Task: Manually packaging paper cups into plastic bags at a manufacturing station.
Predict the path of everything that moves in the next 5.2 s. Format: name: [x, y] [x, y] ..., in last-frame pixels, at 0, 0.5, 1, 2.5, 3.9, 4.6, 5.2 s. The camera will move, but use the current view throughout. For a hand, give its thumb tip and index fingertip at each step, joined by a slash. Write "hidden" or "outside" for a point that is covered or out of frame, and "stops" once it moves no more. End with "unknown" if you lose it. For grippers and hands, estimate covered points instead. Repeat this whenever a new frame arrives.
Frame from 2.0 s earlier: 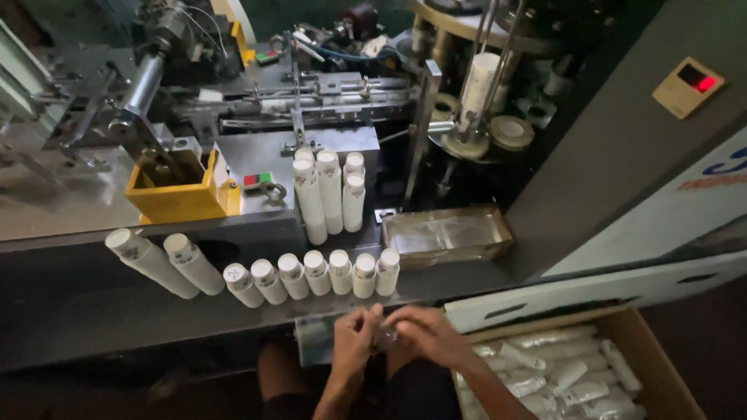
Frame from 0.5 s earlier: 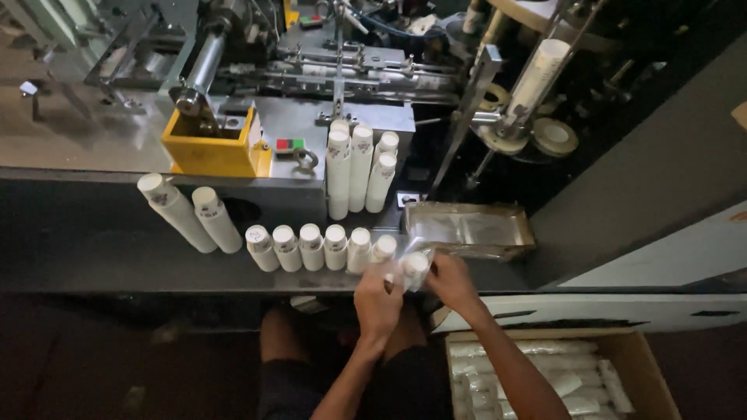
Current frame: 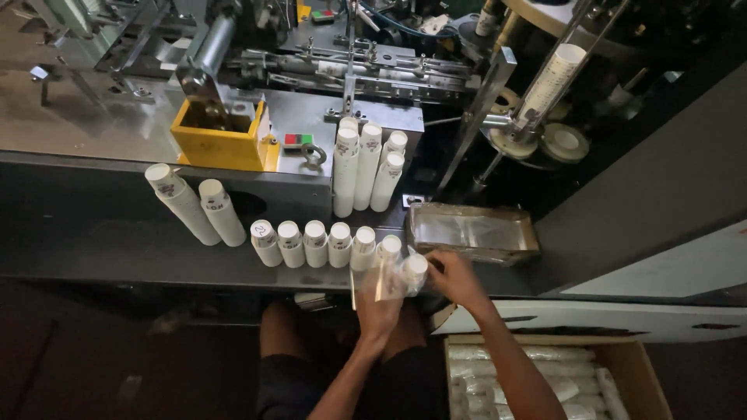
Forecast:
short paper cup stack: [413, 272] [425, 290] [423, 354] hidden hidden hidden hidden
short paper cup stack: [389, 252] [389, 252] [389, 252] [389, 252] [398, 271] [424, 348] hidden
clear plastic bag: [385, 278] [422, 301] [418, 340] hidden hidden hidden hidden
clear plastic bag: hidden hidden hidden [396, 299] [393, 260] [421, 339] hidden
left hand: [399, 277]/[393, 273] [398, 286]/[397, 281] [410, 292]/[406, 292] [397, 296]/[387, 306] [377, 283]/[371, 282] [399, 305]/[394, 306] [407, 322]/[405, 310]
right hand: [424, 264]/[421, 259] [424, 285]/[420, 277] [418, 318]/[413, 309] [416, 303]/[419, 280] [406, 273]/[403, 276] [406, 330]/[406, 307] [455, 233]/[458, 229]

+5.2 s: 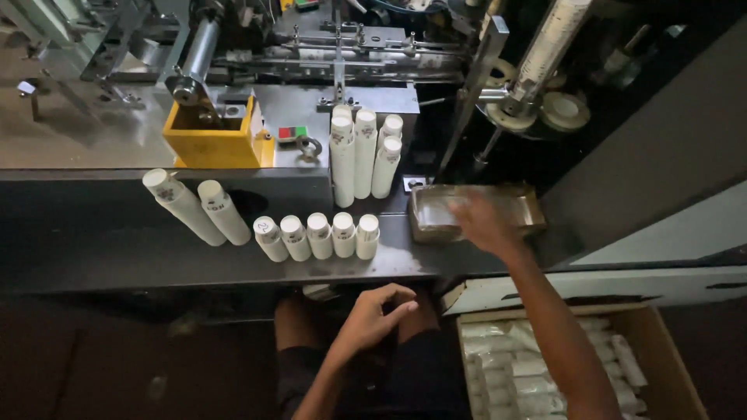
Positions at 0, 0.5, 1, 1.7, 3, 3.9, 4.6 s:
short paper cup stack: [368, 237] [368, 237] [368, 237] [368, 237] [430, 306] hidden hidden
clear plastic bag: hidden [416, 246] [401, 287] [391, 269] [429, 306] hidden hidden
clear plastic bag: hidden hidden hidden hidden hidden [452, 210] [387, 297]
left hand: [412, 305]/[410, 294] [418, 244]/[408, 224] [370, 260]/[375, 280] [361, 247]/[370, 250] [420, 298]/[418, 295] [415, 267]/[395, 233] [378, 266]/[376, 290]
right hand: [457, 214]/[459, 210] [440, 241]/[435, 231] [426, 268]/[423, 257] [399, 232]/[392, 240] [419, 311]/[419, 287] [460, 232]/[452, 226] [422, 270]/[412, 264]

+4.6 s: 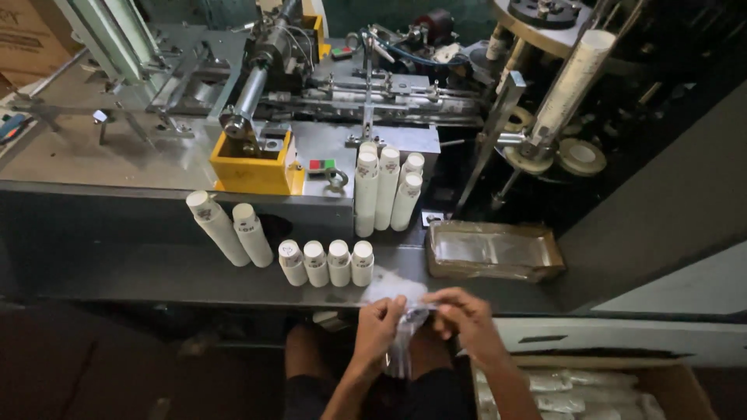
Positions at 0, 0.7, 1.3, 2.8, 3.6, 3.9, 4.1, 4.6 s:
short paper cup stack: [362, 262] [369, 253] [403, 284] hidden hidden hidden hidden hidden
clear plastic bag: [406, 330] [357, 283] [396, 286] hidden hidden hidden hidden hidden
clear plastic bag: hidden hidden hidden [467, 243] [422, 329] [384, 333] [391, 319] [382, 352]
left hand: [399, 297]/[396, 322] [367, 261]/[365, 254] [372, 279]/[380, 281] [408, 294]/[402, 276] [389, 288]/[385, 313] [390, 296]/[377, 306] [395, 309]/[382, 323] [385, 293]/[380, 310]
right hand: [442, 305]/[433, 298] [389, 238]/[382, 242] [403, 291]/[397, 270] [475, 238]/[468, 240] [430, 300]/[420, 291] [394, 351]/[392, 344] [398, 325]/[397, 305] [395, 333]/[386, 327]

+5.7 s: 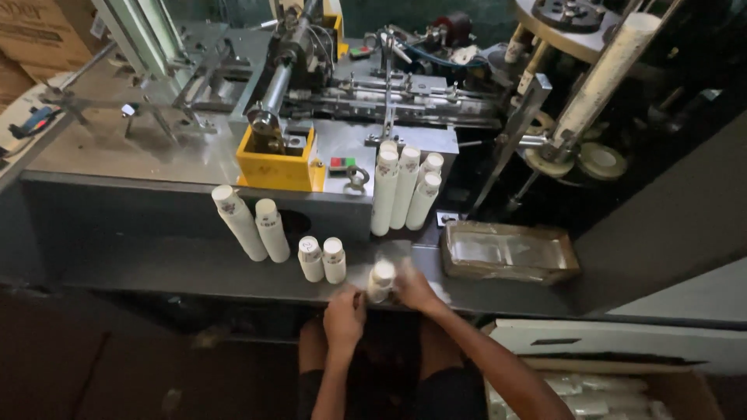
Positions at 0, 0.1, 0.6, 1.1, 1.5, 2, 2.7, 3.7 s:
short paper cup stack: [381, 281] [384, 285] [409, 355] hidden hidden hidden hidden hidden
short paper cup stack: [334, 260] [334, 260] [334, 260] [334, 260] [334, 260] [334, 260] [334, 260] [384, 282]
clear plastic bag: [389, 268] [397, 275] [406, 347] hidden hidden hidden hidden hidden
clear plastic bag: hidden hidden hidden hidden hidden [435, 312] [386, 363] [402, 273]
left hand: [360, 294]/[357, 294] [362, 297]/[362, 297] [386, 303]/[384, 303] [406, 322]/[406, 319] [420, 321]/[422, 317] [417, 299]/[413, 304] [388, 303]/[384, 306] [357, 296]/[358, 297]
right hand: [390, 285]/[386, 280] [392, 289]/[386, 282] [398, 335]/[395, 318] [468, 340]/[466, 332] [496, 235]/[494, 240] [455, 297]/[452, 283] [406, 351]/[393, 345] [391, 291]/[389, 286]

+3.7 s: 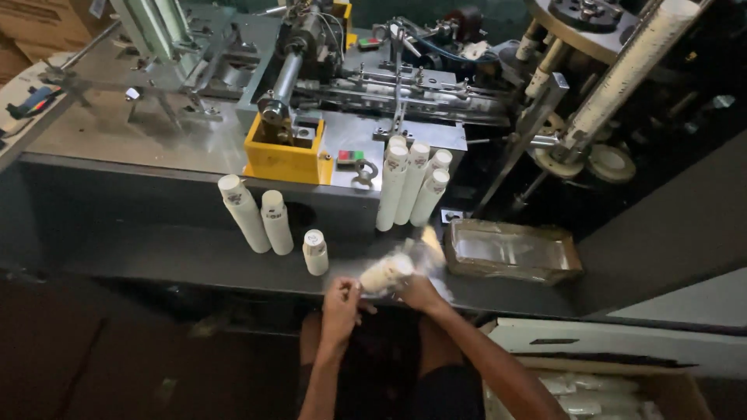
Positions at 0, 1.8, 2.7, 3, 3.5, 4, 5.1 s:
white paper cup stack: [630, 70] hidden [369, 244] [346, 257] [340, 252] [336, 259] [336, 259]
short paper cup stack: hidden hidden [340, 303] [344, 305] [350, 292] [392, 265] hidden
tall paper cup stack: [428, 198] [428, 198] [428, 198] [428, 198] [428, 198] [428, 198] [413, 266]
left hand: [358, 286]/[359, 287] [359, 295]/[363, 287] [353, 307]/[334, 287] [356, 315]/[338, 295] [368, 304]/[352, 283] [379, 312]/[347, 274] [398, 313]/[386, 284]

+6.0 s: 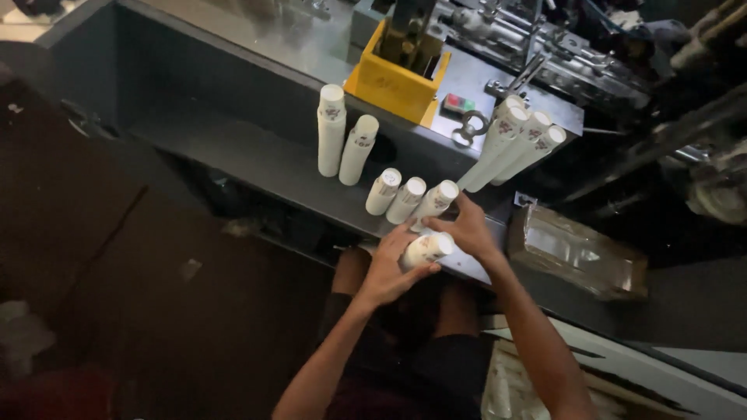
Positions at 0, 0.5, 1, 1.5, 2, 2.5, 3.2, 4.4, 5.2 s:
tall paper cup stack: [426, 250] [430, 246] [422, 250] [441, 255] [452, 256] [576, 153] hidden hidden hidden
tall paper cup stack: [531, 153] [531, 153] [531, 153] [531, 153] [531, 153] [531, 153] [546, 273] [475, 276] [514, 241]
short paper cup stack: hidden [465, 194] [484, 215] [453, 216] stops
left hand: [435, 267]/[421, 239] [445, 267]/[431, 241] [435, 262]/[422, 230] [452, 270]/[451, 236] [460, 268]/[449, 236] [459, 280]/[446, 241] [475, 278]/[496, 243] [479, 296]/[471, 265] [478, 299]/[472, 263]
right hand: [426, 220]/[439, 190] [446, 217]/[458, 192] [452, 243]/[457, 221] [452, 227]/[465, 196] [451, 263]/[457, 240] [553, 152]/[576, 141] [553, 287]/[561, 257] [477, 238]/[484, 214] [488, 256]/[498, 237]

